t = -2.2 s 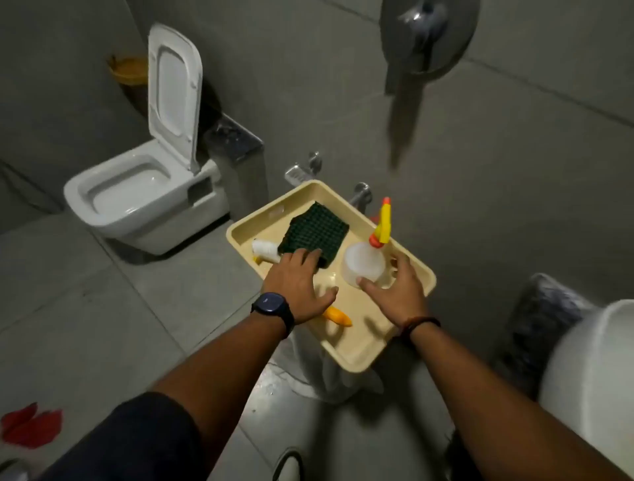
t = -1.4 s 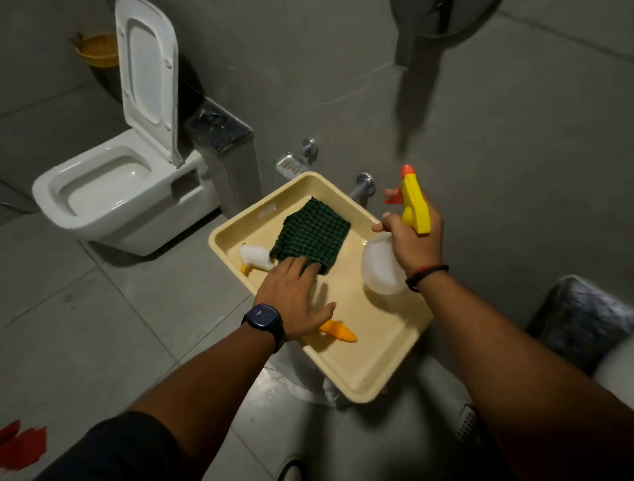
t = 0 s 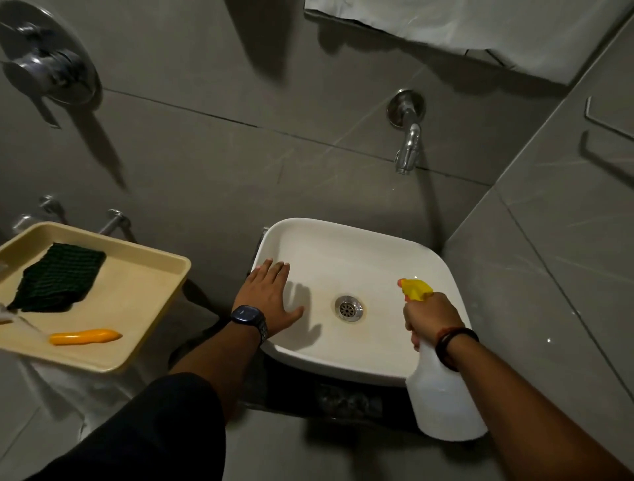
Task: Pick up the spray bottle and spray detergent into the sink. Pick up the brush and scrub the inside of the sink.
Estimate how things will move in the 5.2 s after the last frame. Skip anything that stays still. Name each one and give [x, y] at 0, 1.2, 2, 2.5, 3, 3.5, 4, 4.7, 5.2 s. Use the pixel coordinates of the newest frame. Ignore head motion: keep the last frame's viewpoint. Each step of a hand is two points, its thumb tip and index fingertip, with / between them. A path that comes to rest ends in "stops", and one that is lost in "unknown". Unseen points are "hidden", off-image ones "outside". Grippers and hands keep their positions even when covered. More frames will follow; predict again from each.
white spray bottle with yellow nozzle: [437, 372] [398, 381] [420, 378] [193, 263] [115, 265] stops
white scrub brush with orange handle: [48, 335] [48, 335] [48, 335] [48, 335] [48, 335] [48, 335] [48, 307] [336, 288] [348, 304]
left hand: [304, 303]/[286, 259] [303, 304]/[285, 261] [301, 302]/[285, 262] [120, 288]/[103, 273] [17, 313]/outside [25, 311]/outside [13, 309]/outside [258, 280]/[235, 243] [300, 300]/[277, 258]
right hand: [413, 312]/[398, 299] [372, 323]/[355, 308] [398, 322]/[383, 300] [168, 215]/[158, 195] [90, 237]/[107, 216] [78, 299]/[90, 283] [60, 317]/[72, 323] [336, 280]/[342, 314] [348, 299]/[357, 321]

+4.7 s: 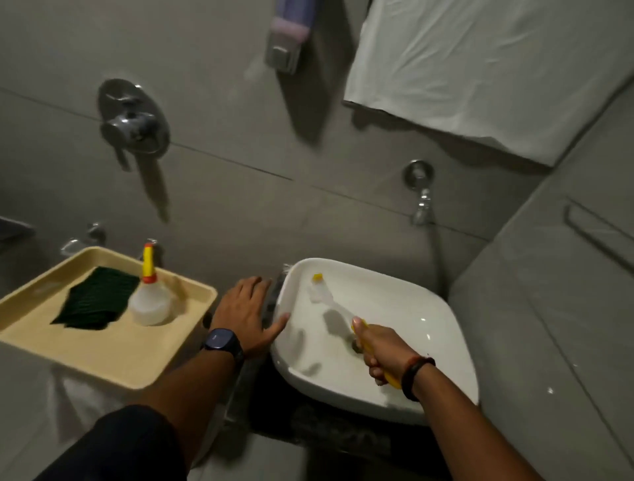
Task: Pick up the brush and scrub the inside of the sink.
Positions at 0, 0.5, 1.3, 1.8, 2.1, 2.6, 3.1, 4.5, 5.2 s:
white scrub brush with orange handle: [355, 322] [361, 338] [410, 376] [370, 339] [382, 341] [389, 393] [348, 332] [416, 363] [391, 368]
left hand: [288, 311]/[267, 278] [317, 333]/[298, 293] [314, 325]/[299, 291] [312, 325]/[298, 289] [313, 324]/[299, 288] [313, 327]/[300, 290] [312, 322]/[300, 290] [314, 327]/[302, 291] [310, 328]/[302, 296]
right hand: [354, 316]/[358, 346] [361, 335]/[369, 355] [413, 369]/[425, 392] [369, 335]/[373, 355] [381, 333]/[390, 353] [389, 382]/[409, 408] [347, 326]/[351, 345] [417, 362]/[425, 381] [394, 367]/[407, 385]

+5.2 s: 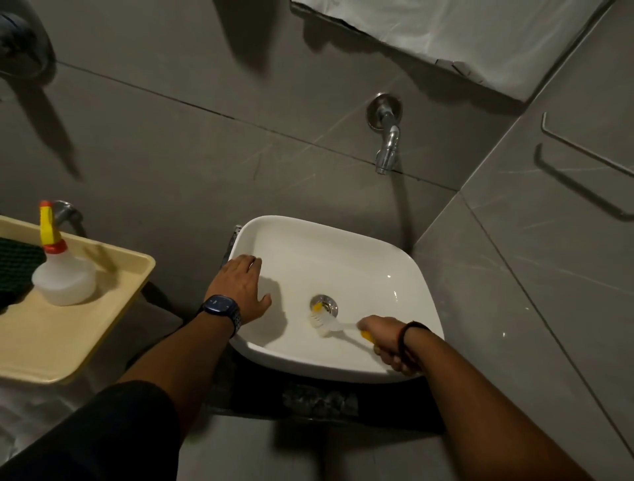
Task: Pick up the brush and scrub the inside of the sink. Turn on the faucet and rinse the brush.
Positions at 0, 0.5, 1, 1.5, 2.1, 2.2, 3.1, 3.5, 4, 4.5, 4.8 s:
white scrub brush with orange handle: [361, 331] [415, 268] [420, 252] [416, 257] [432, 241] [431, 244] [434, 245] [410, 254] [421, 258] [413, 260] [411, 267]
left hand: [269, 294]/[258, 259] [352, 189]/[341, 190] [374, 151]/[387, 165] [394, 149]/[389, 157] [398, 153]/[392, 157] [398, 153]/[392, 157] [397, 154]/[390, 155] [398, 155]/[387, 165] [400, 159]/[391, 117] stops
right hand: [364, 329]/[378, 347] [418, 265]/[434, 299] [422, 251]/[434, 281] [419, 255]/[432, 285] [432, 241]/[447, 273] [431, 243]/[447, 275] [435, 243]/[447, 276] [411, 249]/[429, 287] [424, 253]/[441, 288] [417, 256]/[438, 287] [414, 263]/[439, 290]

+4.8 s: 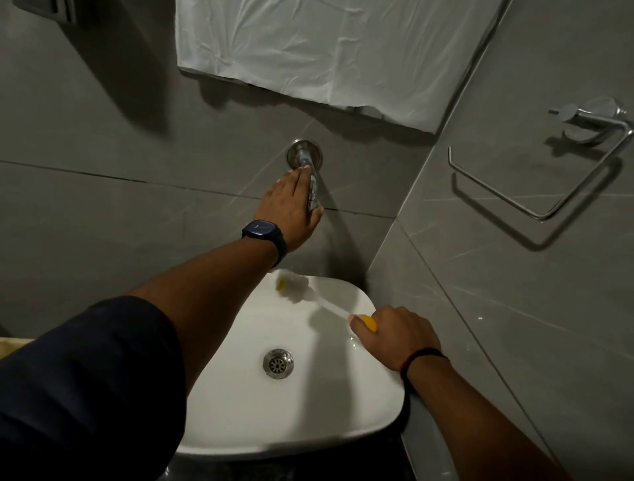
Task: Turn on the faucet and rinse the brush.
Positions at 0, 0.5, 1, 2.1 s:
white scrub brush with orange handle: [352, 317] [352, 313] [127, 354] outside
left hand: [323, 206]/[307, 165] [330, 228]/[305, 172] [34, 309]/outside outside
right hand: [353, 312]/[382, 338] [349, 311]/[376, 347] [119, 363]/[160, 384] outside

